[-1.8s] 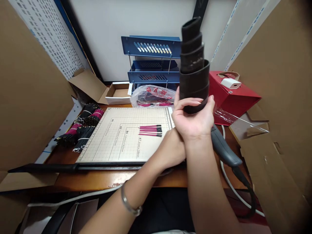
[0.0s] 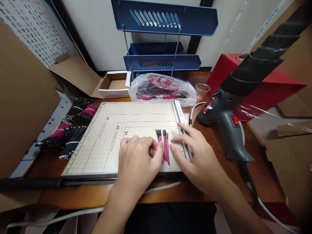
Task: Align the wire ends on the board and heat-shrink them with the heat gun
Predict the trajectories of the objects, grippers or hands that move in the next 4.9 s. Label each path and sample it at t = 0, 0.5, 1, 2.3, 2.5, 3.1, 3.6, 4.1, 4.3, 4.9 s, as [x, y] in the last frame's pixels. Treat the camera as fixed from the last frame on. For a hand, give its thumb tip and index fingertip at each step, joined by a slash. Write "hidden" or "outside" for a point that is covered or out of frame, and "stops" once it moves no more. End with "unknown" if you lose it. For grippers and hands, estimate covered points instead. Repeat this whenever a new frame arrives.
single pink wire with black tip: hidden hidden hidden [148, 141] [148, 141] [154, 142] [171, 148] [163, 141] [164, 140] [164, 145]
left hand: [159, 144]/[156, 155] [156, 148]/[156, 154] [155, 148]/[154, 153] [143, 143]/[146, 143] [145, 141]/[146, 144] [149, 142]/[150, 147] [168, 151]/[170, 168] [162, 143]/[163, 161] [164, 142]/[160, 163] [163, 146]/[169, 165]
right hand: [173, 147]/[171, 143] [172, 140]/[163, 134] [166, 138]/[157, 133] [169, 153]/[173, 148] [169, 153]/[173, 148] [174, 150]/[174, 143] [171, 139]/[170, 151] [176, 133]/[172, 130] [165, 136]/[163, 134] [198, 115]/[189, 117]

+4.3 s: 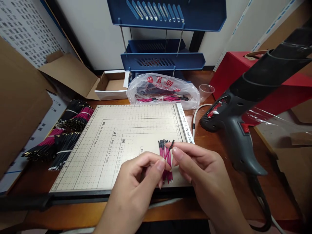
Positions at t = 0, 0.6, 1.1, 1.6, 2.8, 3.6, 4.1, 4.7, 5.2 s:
bunch of pink wires with black tips: [165, 158] [165, 158] [165, 158] [161, 160] [151, 158] [152, 159] [155, 161] [156, 148] hidden
single pink wire with black tip: [167, 156] [166, 159] [145, 149] [157, 153] hidden hidden hidden hidden hidden
left hand: [166, 158]/[162, 182] [166, 162]/[172, 184] [149, 152]/[144, 170] [158, 157]/[155, 161] [152, 160]/[155, 158] [151, 163]/[153, 160] [146, 163]/[148, 163] [140, 149]/[144, 154] [150, 98]/[153, 99]
right hand: [168, 154]/[165, 149] [208, 127]/[195, 127] [186, 153]/[180, 147] [173, 164]/[168, 167] [174, 163]/[170, 155] [175, 162]/[170, 154] [178, 160]/[173, 151] [178, 160]/[175, 152] [179, 159]/[176, 151]

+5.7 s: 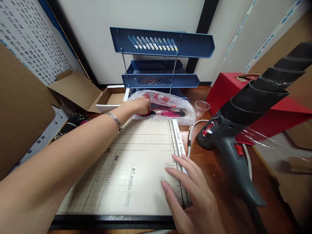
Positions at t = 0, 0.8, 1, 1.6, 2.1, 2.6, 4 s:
left hand: [145, 114]/[149, 114] [174, 117]/[174, 115] [173, 115]/[175, 113] [173, 109]/[171, 107] [175, 113]/[172, 110] [173, 113]/[172, 114] [178, 117]/[174, 116]

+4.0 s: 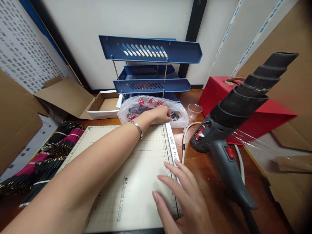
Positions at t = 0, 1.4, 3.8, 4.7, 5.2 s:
right hand: [162, 189]/[161, 182] [161, 190]/[160, 183] [169, 186]/[170, 175] [164, 191]/[161, 182] [165, 190]/[161, 176]

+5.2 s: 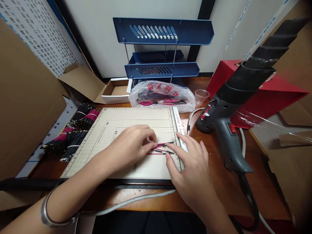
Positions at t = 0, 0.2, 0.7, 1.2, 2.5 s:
left hand: [156, 144]/[156, 147] [161, 136]/[157, 139] [175, 103]/[172, 102] [178, 103]/[175, 102] [178, 102]/[175, 101]

